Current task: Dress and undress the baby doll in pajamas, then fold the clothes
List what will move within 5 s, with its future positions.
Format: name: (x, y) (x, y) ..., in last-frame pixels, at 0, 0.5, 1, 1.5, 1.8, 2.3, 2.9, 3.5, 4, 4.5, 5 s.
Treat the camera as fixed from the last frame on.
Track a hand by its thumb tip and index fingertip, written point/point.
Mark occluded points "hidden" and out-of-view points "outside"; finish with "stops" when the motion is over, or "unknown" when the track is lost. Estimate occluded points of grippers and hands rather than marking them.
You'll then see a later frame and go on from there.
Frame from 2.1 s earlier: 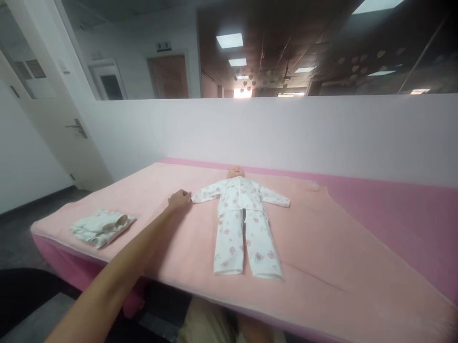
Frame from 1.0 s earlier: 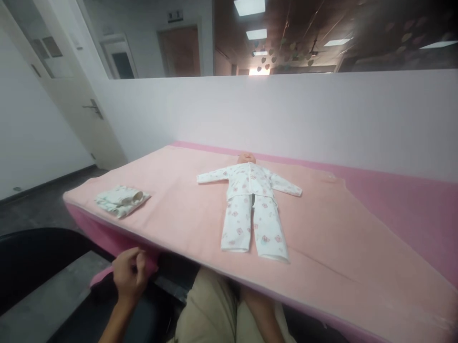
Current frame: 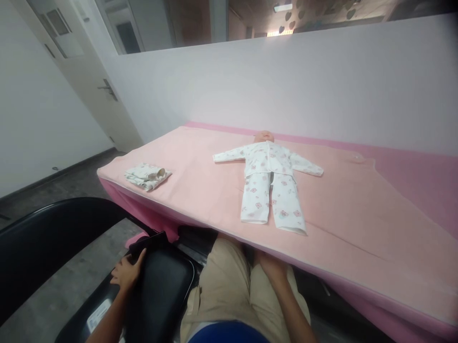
left hand: (145, 249)/(130, 256) (152, 249)/(129, 257) stops

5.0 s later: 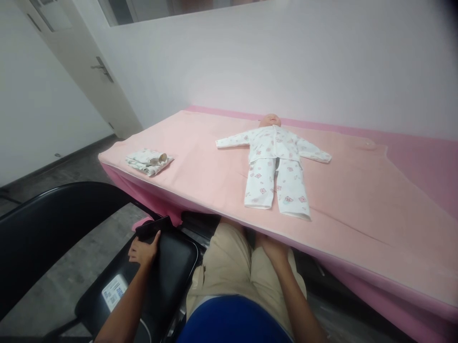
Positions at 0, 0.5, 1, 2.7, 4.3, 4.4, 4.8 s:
left hand: (158, 231)/(137, 238) (157, 230)/(137, 239) (158, 230)/(137, 239) (176, 233)/(159, 229) unknown

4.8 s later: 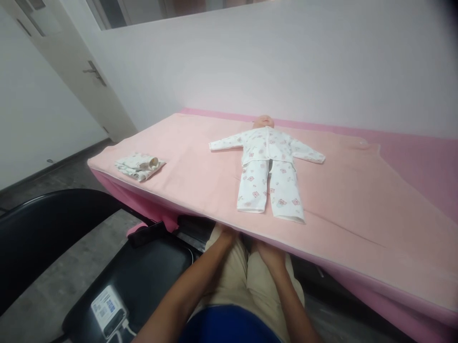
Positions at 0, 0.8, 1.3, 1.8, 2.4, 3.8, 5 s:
right hand: (256, 233)/(253, 228) (290, 146)/(292, 150) (268, 143)/(272, 146) (268, 142)/(273, 147) (270, 143)/(274, 145) (270, 144)/(274, 146) (269, 136)/(272, 135)

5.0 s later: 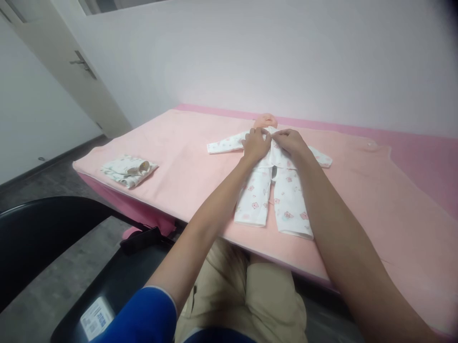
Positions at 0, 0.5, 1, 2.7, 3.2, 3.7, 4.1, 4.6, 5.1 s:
right hand: (272, 138)/(275, 136) (271, 135)/(274, 138) (273, 136)/(273, 139) (279, 130)/(277, 134) (280, 132)/(279, 135) (276, 140)/(278, 138) (279, 138)/(279, 136) (275, 131)/(278, 130) (272, 131)/(275, 131)

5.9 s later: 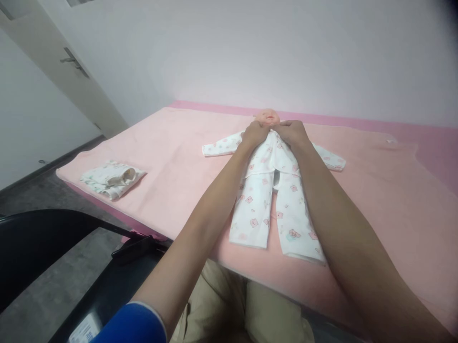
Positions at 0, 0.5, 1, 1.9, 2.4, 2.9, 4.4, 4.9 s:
right hand: (272, 128)/(276, 129) (271, 127)/(276, 128) (272, 126)/(273, 132) (274, 126)/(275, 129) (276, 127)/(275, 130) (268, 144)/(277, 133) (346, 174)/(350, 177) (299, 136)/(301, 139)

